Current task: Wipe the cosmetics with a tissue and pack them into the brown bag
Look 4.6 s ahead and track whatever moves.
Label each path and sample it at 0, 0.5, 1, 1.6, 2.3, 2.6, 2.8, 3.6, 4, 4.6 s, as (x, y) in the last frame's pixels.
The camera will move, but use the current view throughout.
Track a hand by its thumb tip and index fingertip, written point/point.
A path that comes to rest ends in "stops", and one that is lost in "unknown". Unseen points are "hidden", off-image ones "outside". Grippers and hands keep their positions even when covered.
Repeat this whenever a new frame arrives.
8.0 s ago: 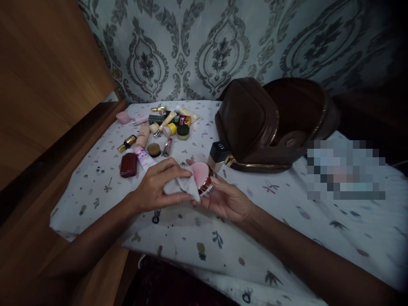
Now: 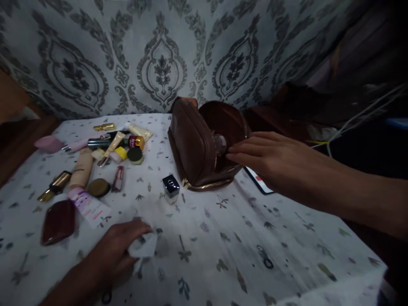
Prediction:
white tissue: (144, 247) (142, 246) (144, 221) (141, 214) (146, 217) (143, 217) (143, 218) (149, 237) (137, 207) (152, 204)
foundation bottle with black cap: (171, 189) (170, 189) (169, 193) (165, 218) (162, 227) (162, 230) (162, 230) (170, 229) (162, 223) (175, 211)
left hand: (144, 249)/(153, 233) (144, 244)/(152, 236) (134, 219)/(153, 198) (137, 214)/(151, 195) (157, 219)/(151, 226) (153, 217)/(142, 231) (154, 218)/(143, 232) (163, 240)/(157, 224) (140, 211)/(147, 208) (153, 215)/(147, 222)

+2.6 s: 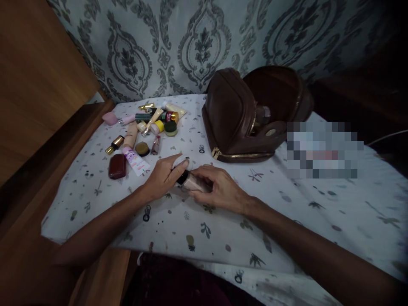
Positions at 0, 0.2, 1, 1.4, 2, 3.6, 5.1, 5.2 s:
white tissue: (180, 162) (180, 162) (183, 178) (176, 153) (187, 155) hidden hidden (185, 176)
foundation bottle with black cap: (193, 182) (193, 182) (200, 182) (194, 171) (207, 160) (286, 107) (275, 118) (275, 118)
left hand: (189, 161)/(178, 174) (190, 161)/(179, 174) (195, 181)/(190, 172) (179, 153)/(182, 158) (188, 161)/(182, 170) unknown
right hand: (190, 192)/(188, 181) (189, 193)/(188, 183) (190, 190)/(190, 184) (190, 179)/(190, 177) (197, 170)/(203, 162) (284, 109)/(279, 106) (283, 121)/(272, 116) (283, 120)/(269, 113)

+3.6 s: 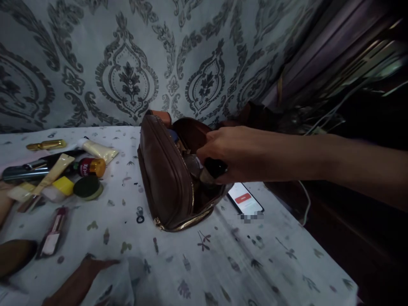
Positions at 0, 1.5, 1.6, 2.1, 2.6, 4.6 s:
white tissue: hidden hidden (109, 281) (108, 284) (107, 288) outside
foundation bottle with black cap: (212, 171) (205, 174) (206, 175) (203, 172) (208, 176) (208, 176)
right hand: (211, 175)/(206, 170) (212, 180)/(202, 171) (212, 180)/(199, 168) (209, 176)/(200, 171) (230, 188)/(233, 191) unknown

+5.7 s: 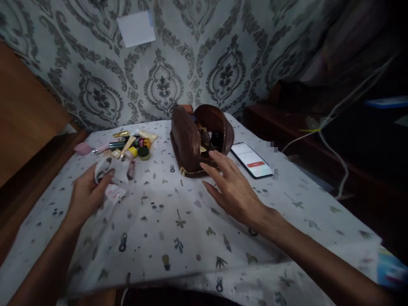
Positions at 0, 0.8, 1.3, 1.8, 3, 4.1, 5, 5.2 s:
white tissue: (108, 171) (91, 191) (60, 199) (111, 188) hidden (115, 152) (136, 170) (147, 178)
dark red bottle with white cap: (91, 196) (85, 198) (82, 200) (146, 198) (161, 191) (162, 189) (158, 186) (162, 184)
left hand: (113, 170)/(111, 173) (98, 193)/(89, 186) (78, 193)/(75, 188) (118, 188)/(122, 179) (133, 162)/(133, 157) (120, 141)/(119, 139) unknown
right hand: (207, 179)/(201, 165) (130, 221)/(129, 224) (114, 211)/(109, 205) (136, 192)/(135, 191) (150, 194)/(155, 186) (152, 192)/(157, 184) (153, 194)/(155, 190) (153, 189)/(154, 180)

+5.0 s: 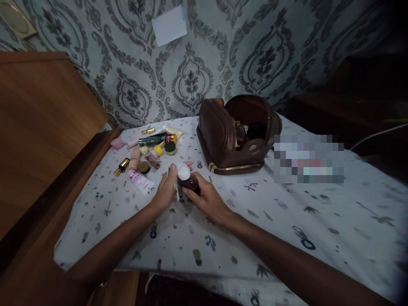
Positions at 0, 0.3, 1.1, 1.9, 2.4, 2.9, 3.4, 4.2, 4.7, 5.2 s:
white tissue: (167, 163) (179, 171) (178, 175) (177, 176) (179, 172) (191, 173) (187, 187) (186, 190) (189, 185) (183, 199)
dark red bottle with white cap: (188, 181) (192, 179) (192, 180) (191, 180) (186, 182) (190, 184) (196, 179) (197, 182) (190, 194) (187, 186)
right hand: (185, 188)/(185, 184) (185, 182)/(184, 174) (187, 189)/(191, 179) (185, 186)/(187, 172) (193, 181)/(187, 166) (195, 169)/(191, 158) (197, 167)/(195, 165) (199, 164)/(199, 163) (182, 170)/(189, 170) (185, 168)/(185, 168)

